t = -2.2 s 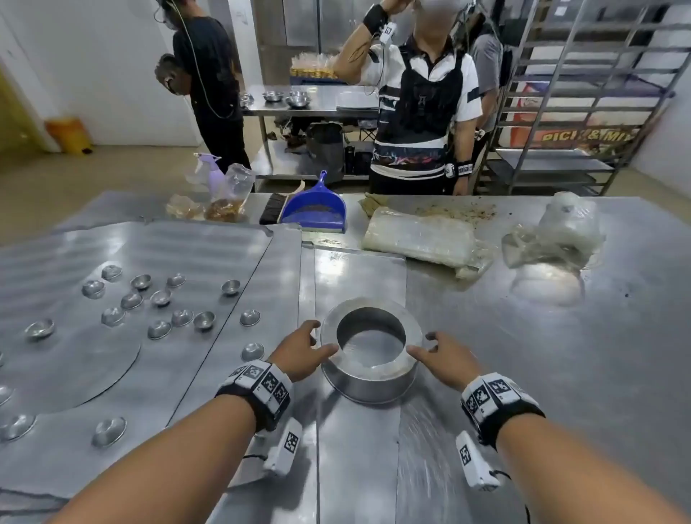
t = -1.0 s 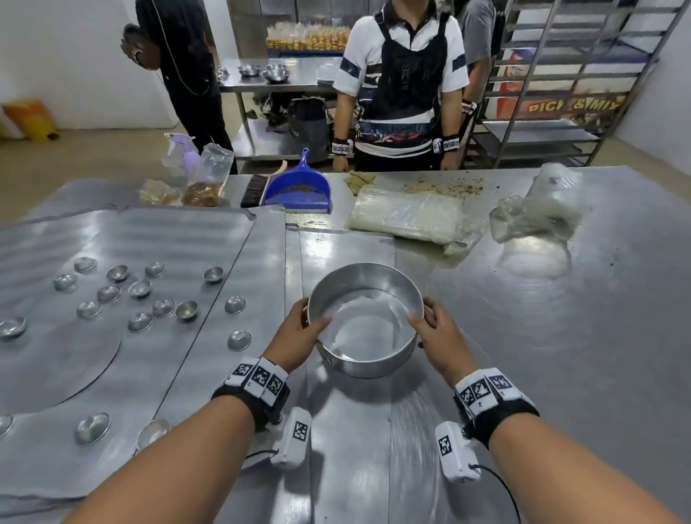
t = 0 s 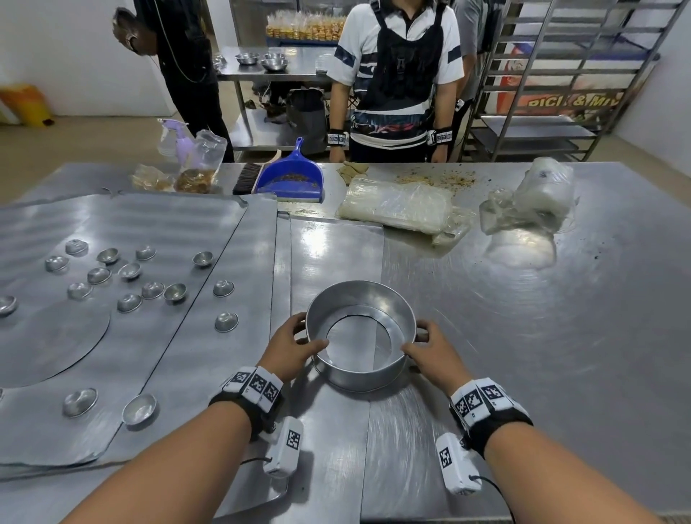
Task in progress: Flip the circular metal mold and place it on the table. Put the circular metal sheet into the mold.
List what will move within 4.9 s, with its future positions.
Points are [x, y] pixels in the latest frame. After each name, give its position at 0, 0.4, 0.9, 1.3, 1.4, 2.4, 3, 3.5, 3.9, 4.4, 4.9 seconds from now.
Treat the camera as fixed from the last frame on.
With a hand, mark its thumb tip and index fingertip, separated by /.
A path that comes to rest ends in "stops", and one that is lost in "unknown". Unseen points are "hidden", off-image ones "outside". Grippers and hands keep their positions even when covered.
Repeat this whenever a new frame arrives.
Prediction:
flat circular metal sheet: [41, 341] [41, 341] [41, 341] [41, 341] [41, 341] [45, 320] [4, 298] [116, 297] [235, 298] [332, 308] [358, 326]
left hand: [326, 341]/[313, 314] [326, 334]/[311, 322] [182, 340]/[181, 343] [2, 356]/outside outside outside outside [57, 317]/[59, 300] [180, 307]/[176, 286] [284, 302]/[283, 284] [328, 306]/[332, 292]
right hand: [402, 345]/[408, 326] [402, 341]/[412, 321] [261, 309]/[268, 303] [94, 328]/[118, 318] [74, 330]/[103, 317] [75, 310]/[87, 307] [54, 286]/[53, 285] [144, 293]/[165, 278] [279, 299]/[288, 285] [375, 317]/[383, 308] [407, 338]/[408, 320]

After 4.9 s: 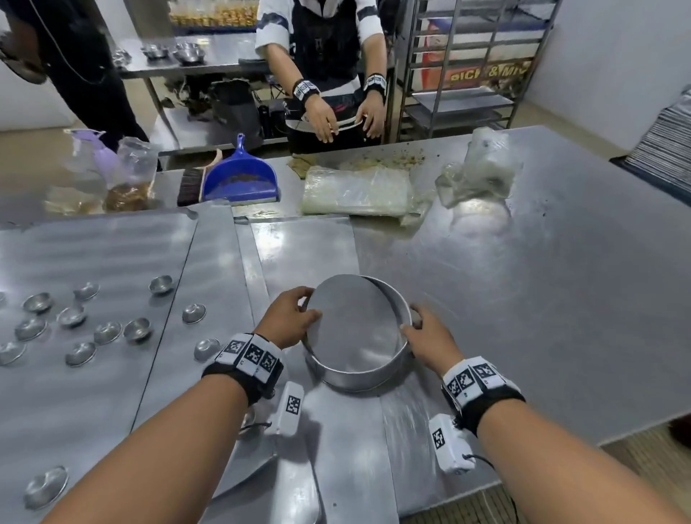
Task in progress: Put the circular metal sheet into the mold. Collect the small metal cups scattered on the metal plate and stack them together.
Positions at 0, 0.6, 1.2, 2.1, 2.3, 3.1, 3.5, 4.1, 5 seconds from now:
round metal mold: [358, 337] [349, 329] [420, 302] [424, 306] stops
flat circular metal sheet: [352, 324] [353, 333] [429, 304] [436, 306] stops
small metal cup: [129, 477] [129, 477] [129, 477] [129, 477] [129, 477] [132, 469] [125, 467] [100, 486] outside
small metal cup: [241, 418] [241, 418] [241, 418] [241, 418] [241, 418] [236, 415] [240, 412] [197, 419] outside
left hand: [320, 311]/[321, 295] [317, 324]/[307, 308] [409, 301]/[407, 280] [385, 303]/[377, 308] [335, 329]/[330, 336] [136, 477]/[127, 456] [131, 471]/[134, 459] [89, 484]/[99, 489] outside
right hand: [404, 326]/[402, 307] [404, 307]/[392, 294] [479, 284]/[472, 268] [465, 264]/[460, 262] [400, 283]/[398, 281] [227, 432]/[227, 396] [231, 433]/[233, 394] [180, 448]/[190, 403] outside/[8, 510]

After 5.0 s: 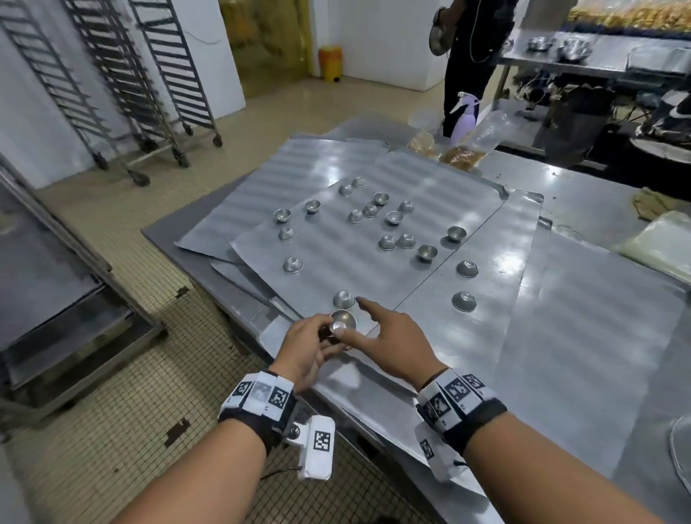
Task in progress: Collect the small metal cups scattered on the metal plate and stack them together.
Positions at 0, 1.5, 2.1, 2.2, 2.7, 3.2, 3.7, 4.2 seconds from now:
small metal cup: [339, 326] [314, 284] [330, 283] [334, 282] [363, 284] [390, 285] [391, 283] [379, 290]
small metal cup: [344, 299] [366, 303] [351, 275] [345, 279] hidden hidden hidden hidden
small metal cup: [464, 301] [464, 301] [464, 301] [464, 301] [464, 301] [462, 299] [447, 296] [445, 309]
left hand: [331, 319]/[340, 324] [316, 287]/[321, 285] [316, 259]/[334, 279] [323, 257]/[341, 277] [365, 284]/[369, 287] [390, 290]/[394, 291] [393, 287]/[395, 289] [381, 297]/[384, 298]
right hand: [338, 330]/[354, 296] [356, 310]/[365, 296] [337, 284]/[350, 264] [333, 287]/[345, 264] [402, 289]/[411, 277] [459, 303]/[467, 289] [443, 303]/[449, 290] [434, 318]/[443, 309]

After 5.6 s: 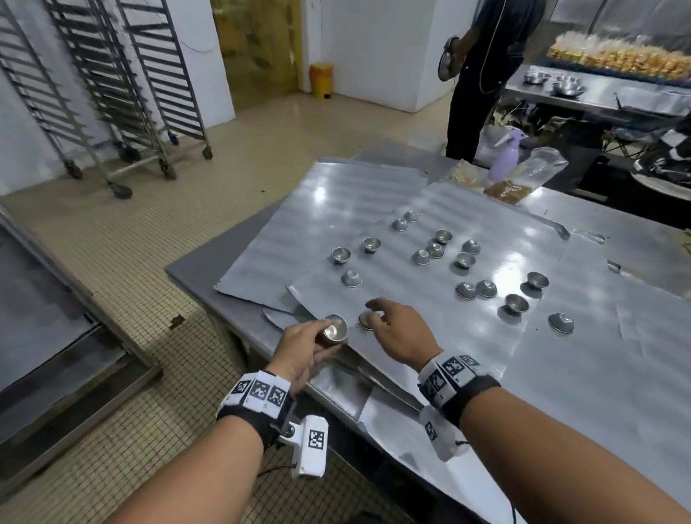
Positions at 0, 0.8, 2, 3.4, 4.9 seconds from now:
small metal cup: [335, 330] [347, 310] [369, 320] [511, 350] [533, 358]
small metal cup: [367, 320] [380, 317] [418, 327] hidden hidden
small metal cup: [560, 323] [560, 323] [560, 323] [560, 323] [564, 362]
left hand: [329, 324]/[337, 325] [342, 304]/[347, 310] [365, 312]/[371, 319] [510, 340]/[514, 351] [534, 353]/[533, 361]
right hand: [366, 312]/[366, 304] [382, 323]/[382, 316] [409, 332]/[416, 320] [570, 330]/[573, 319] [566, 370]/[584, 373]

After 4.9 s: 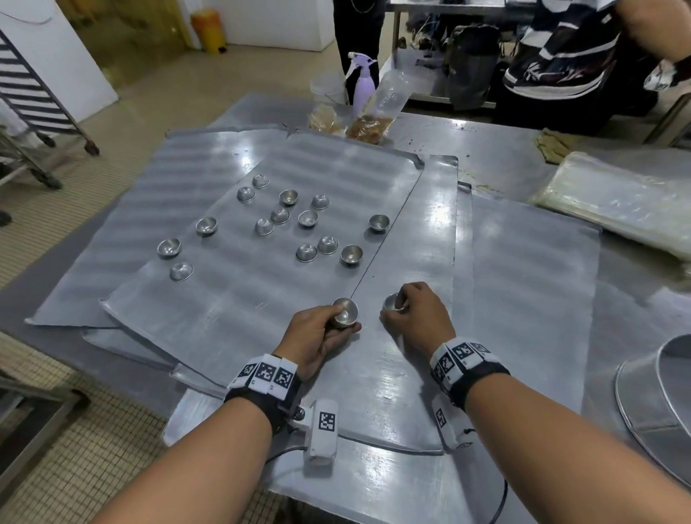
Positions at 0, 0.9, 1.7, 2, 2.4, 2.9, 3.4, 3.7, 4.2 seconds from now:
small metal cup: [343, 313] [296, 294] [273, 280] [274, 282] [278, 285] [279, 280] [256, 275] [240, 274] [242, 275]
small metal cup: [394, 304] [292, 289] hidden hidden hidden hidden hidden hidden hidden
small metal cup: [351, 255] [351, 255] [350, 252] [350, 254] [358, 277] [295, 270] hidden hidden hidden
left hand: [341, 309]/[347, 316] [289, 281]/[303, 291] [268, 274]/[277, 280] [270, 282]/[276, 284] [276, 285]/[283, 287] [268, 267]/[277, 277] [247, 270]/[259, 275] [230, 269]/[244, 274] [237, 271]/[246, 276]
right hand: [385, 314]/[401, 312] [283, 300]/[297, 272] [338, 258]/[352, 246] [341, 262]/[347, 257] [349, 281]/[360, 272] [278, 277]/[295, 255] [266, 256]/[278, 242] [299, 256]/[304, 241] [296, 270]/[301, 254]

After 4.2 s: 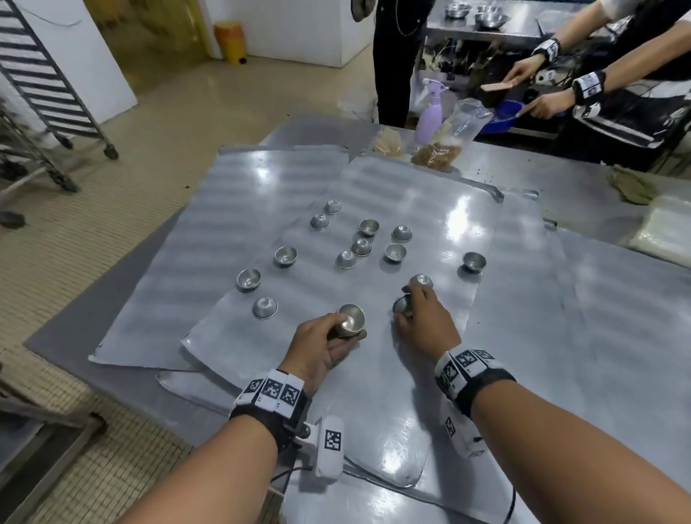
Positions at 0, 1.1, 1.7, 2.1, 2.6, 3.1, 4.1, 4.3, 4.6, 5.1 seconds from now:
small metal cup: [349, 321] [359, 337] [353, 321] [355, 319] [359, 327] [353, 345] [294, 346] [259, 340] [223, 326] [217, 308]
small metal cup: [403, 306] [367, 332] hidden hidden hidden hidden hidden hidden hidden hidden
small metal cup: [421, 282] [421, 282] [421, 282] [422, 285] [421, 320] [435, 340] [299, 339] hidden hidden hidden
left hand: [345, 317]/[351, 321] [356, 332]/[366, 335] [353, 322]/[357, 321] [358, 323]/[360, 318] [366, 332]/[365, 324] [362, 352]/[360, 344] [290, 349]/[299, 349] [255, 341]/[264, 339] [218, 326]/[224, 327] [212, 309]/[221, 310]
right hand: [400, 315]/[402, 296] [357, 349]/[366, 314] [422, 296]/[429, 269] [423, 292]/[424, 283] [417, 331]/[421, 328] [426, 352]/[430, 329] [288, 361]/[292, 319] [272, 335]/[274, 309] [276, 310]/[275, 289] [264, 312]/[268, 302]

